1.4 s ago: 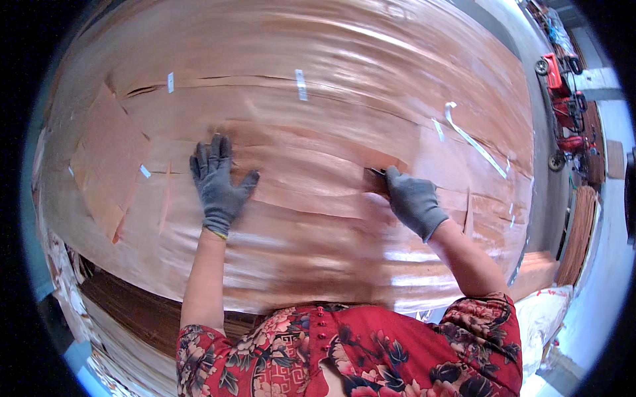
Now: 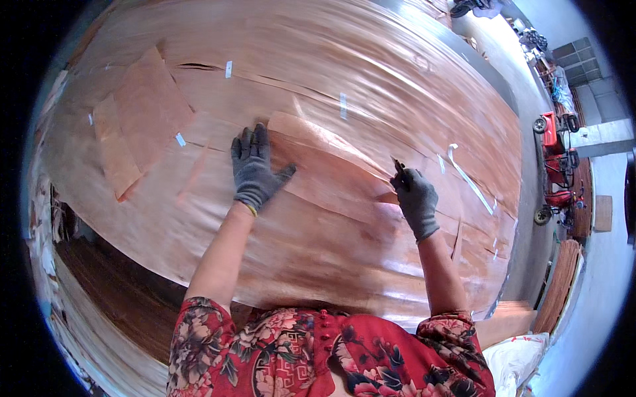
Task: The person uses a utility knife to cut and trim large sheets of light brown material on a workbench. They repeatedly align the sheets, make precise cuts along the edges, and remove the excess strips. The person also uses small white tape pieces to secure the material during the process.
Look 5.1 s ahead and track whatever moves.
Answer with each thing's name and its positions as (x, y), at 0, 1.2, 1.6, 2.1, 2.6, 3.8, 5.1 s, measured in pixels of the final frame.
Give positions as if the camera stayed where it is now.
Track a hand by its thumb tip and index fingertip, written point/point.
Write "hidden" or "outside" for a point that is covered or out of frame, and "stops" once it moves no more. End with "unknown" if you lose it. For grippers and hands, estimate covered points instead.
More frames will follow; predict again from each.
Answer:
black utility knife: (399, 170) (359, 219) (356, 236) (402, 226) (346, 162) (369, 189) (369, 189)
long white tape strip: (471, 184) (471, 184) (471, 184) (471, 184) (471, 184) (471, 194) (490, 244)
leaf-shaped veneer patch: (326, 149) (327, 180) (333, 175) (324, 179) stops
flared veneer offcut: hidden (395, 208) (399, 220) (484, 269) stops
left hand: (293, 166)/(261, 125) (286, 163)/(263, 109) (285, 162)/(265, 108) (285, 163)/(261, 111) (282, 165)/(260, 116) (265, 167)/(247, 114) (392, 174)/(409, 142)
right hand: (396, 180)/(403, 180) (359, 217)/(366, 206) (366, 230)/(368, 226) (403, 246)/(401, 218) (346, 178)/(350, 164) (489, 202)/(488, 197) (512, 266)/(510, 265)

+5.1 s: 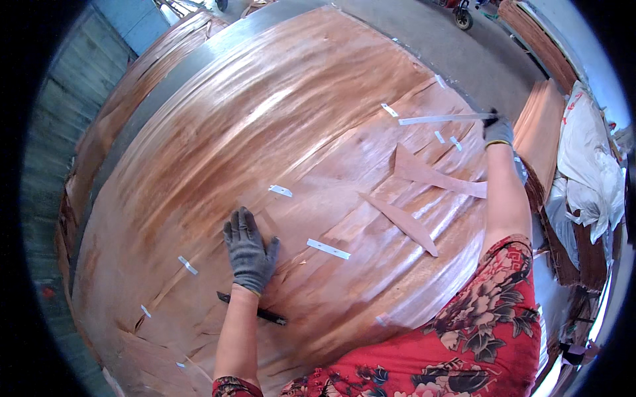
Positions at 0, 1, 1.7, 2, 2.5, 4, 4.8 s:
long white tape strip: (447, 118) (318, 306) (333, 377) outside outside (292, 292) (310, 289)
left hand: (273, 240)/(245, 210) (316, 305)/(323, 276) (284, 354)/(239, 290) (260, 359)/(201, 314) (219, 382)/(142, 336) (268, 268)/(215, 252) (298, 258)/(259, 233)
right hand: (488, 110)/(486, 109) (341, 307)/(313, 298) (328, 386)/(296, 355) (315, 382)/(274, 337) (277, 384)/(278, 367) (313, 294)/(317, 303) (317, 289)/(325, 295)

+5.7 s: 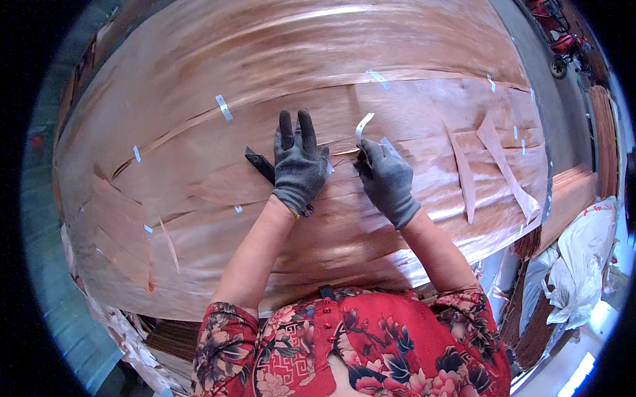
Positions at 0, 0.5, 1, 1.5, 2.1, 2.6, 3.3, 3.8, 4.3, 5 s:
long white tape strip: (362, 127) (360, 128) (346, 127) (340, 140) (359, 135) (365, 131) (366, 134) (364, 134) (363, 135) (363, 141)
left hand: (323, 151)/(301, 110) (319, 149)/(302, 110) (318, 147)/(302, 109) (320, 148)/(306, 109) (319, 149)/(304, 109) (319, 149)/(305, 110) (336, 155)/(298, 107) (339, 168)/(326, 144) (335, 165)/(322, 134) (337, 165)/(295, 118)

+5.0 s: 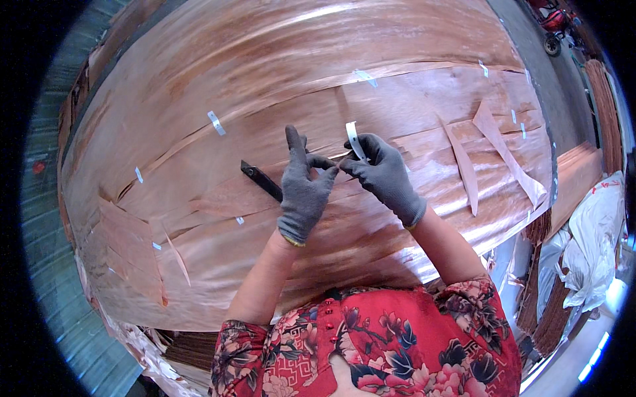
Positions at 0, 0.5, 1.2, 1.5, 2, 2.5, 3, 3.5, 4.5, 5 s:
long white tape strip: (355, 142) (354, 134) (354, 132) (378, 123) (334, 155) (334, 158) (335, 158) (338, 161) (334, 283) (426, 241)
left hand: (332, 169)/(285, 127) (311, 165)/(282, 129) (329, 161)/(293, 118) (327, 160)/(293, 115) (325, 155)/(293, 113) (323, 156)/(296, 114) (322, 154)/(291, 114) (324, 153)/(291, 111) (369, 137)/(344, 96) (351, 140)/(322, 104)
right hand: (343, 160)/(349, 149) (343, 151)/(354, 142) (344, 149)/(356, 136) (381, 135)/(375, 139) (349, 158)/(358, 171) (342, 157)/(364, 170) (337, 158)/(364, 171) (339, 159)/(366, 172) (353, 291)/(339, 279) (432, 251)/(423, 239)

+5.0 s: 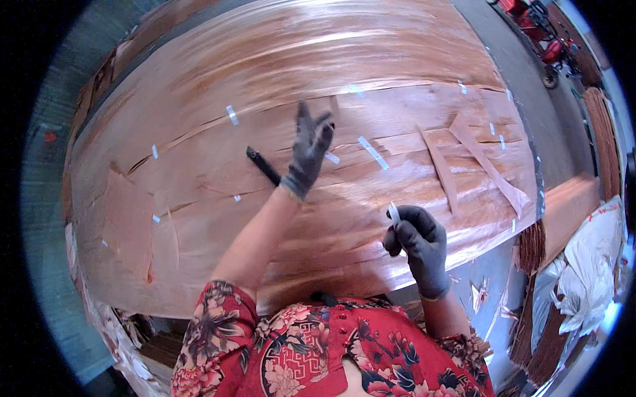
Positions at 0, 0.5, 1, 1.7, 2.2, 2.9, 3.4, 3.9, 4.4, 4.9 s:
long white tape strip: (395, 214) (291, 229) (221, 247) (259, 208) (225, 176) (228, 146) (228, 167) (221, 180) (225, 189) (226, 205)
long narrow veneer strip: hidden (322, 251) (322, 251) (322, 251) (310, 228) (140, 269) stops
left hand: (336, 136)/(317, 108) (289, 232)/(295, 226) (206, 233)/(211, 232) (198, 181)/(179, 166) (247, 245)/(240, 214) (210, 196)/(173, 176) (221, 183)/(202, 159) (218, 182)/(208, 158) (219, 181)/(220, 163) (223, 185)/(220, 163)
right hand: (400, 223)/(392, 213) (298, 237)/(293, 235) (234, 259)/(236, 264) (268, 224)/(270, 228) (235, 192)/(235, 196) (236, 157)/(235, 161) (236, 176)/(234, 179) (224, 194)/(225, 199) (228, 203)/(228, 209) (230, 221)/(231, 227)

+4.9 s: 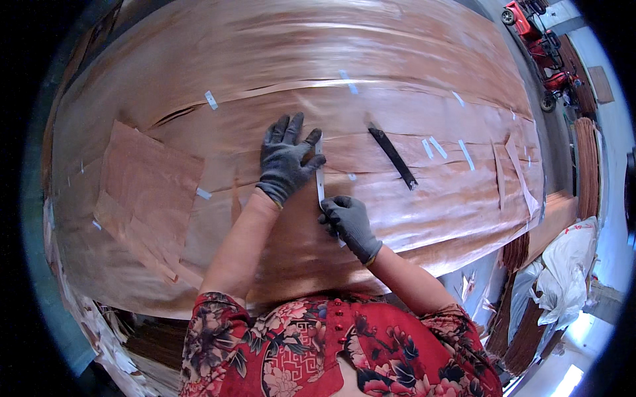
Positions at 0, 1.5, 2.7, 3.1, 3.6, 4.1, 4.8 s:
black utility knife: (393, 156) (393, 156) (393, 156) (393, 156) (393, 156) (393, 156) (409, 160)
long white tape strip: (320, 182) (358, 181) (358, 152) (362, 155) (391, 155) (369, 175) (369, 172)
left hand: (319, 157)/(317, 131) (319, 152)/(297, 116) (351, 168)/(352, 131) (348, 167)/(356, 142) (347, 167)/(356, 142) (363, 197)/(373, 159) (361, 198)/(375, 172)
right hand: (325, 200)/(322, 208) (381, 186)/(374, 193) (368, 154)/(366, 162) (366, 154)/(371, 162) (397, 154)/(401, 164) (371, 169)/(375, 178) (411, 186)/(412, 191)

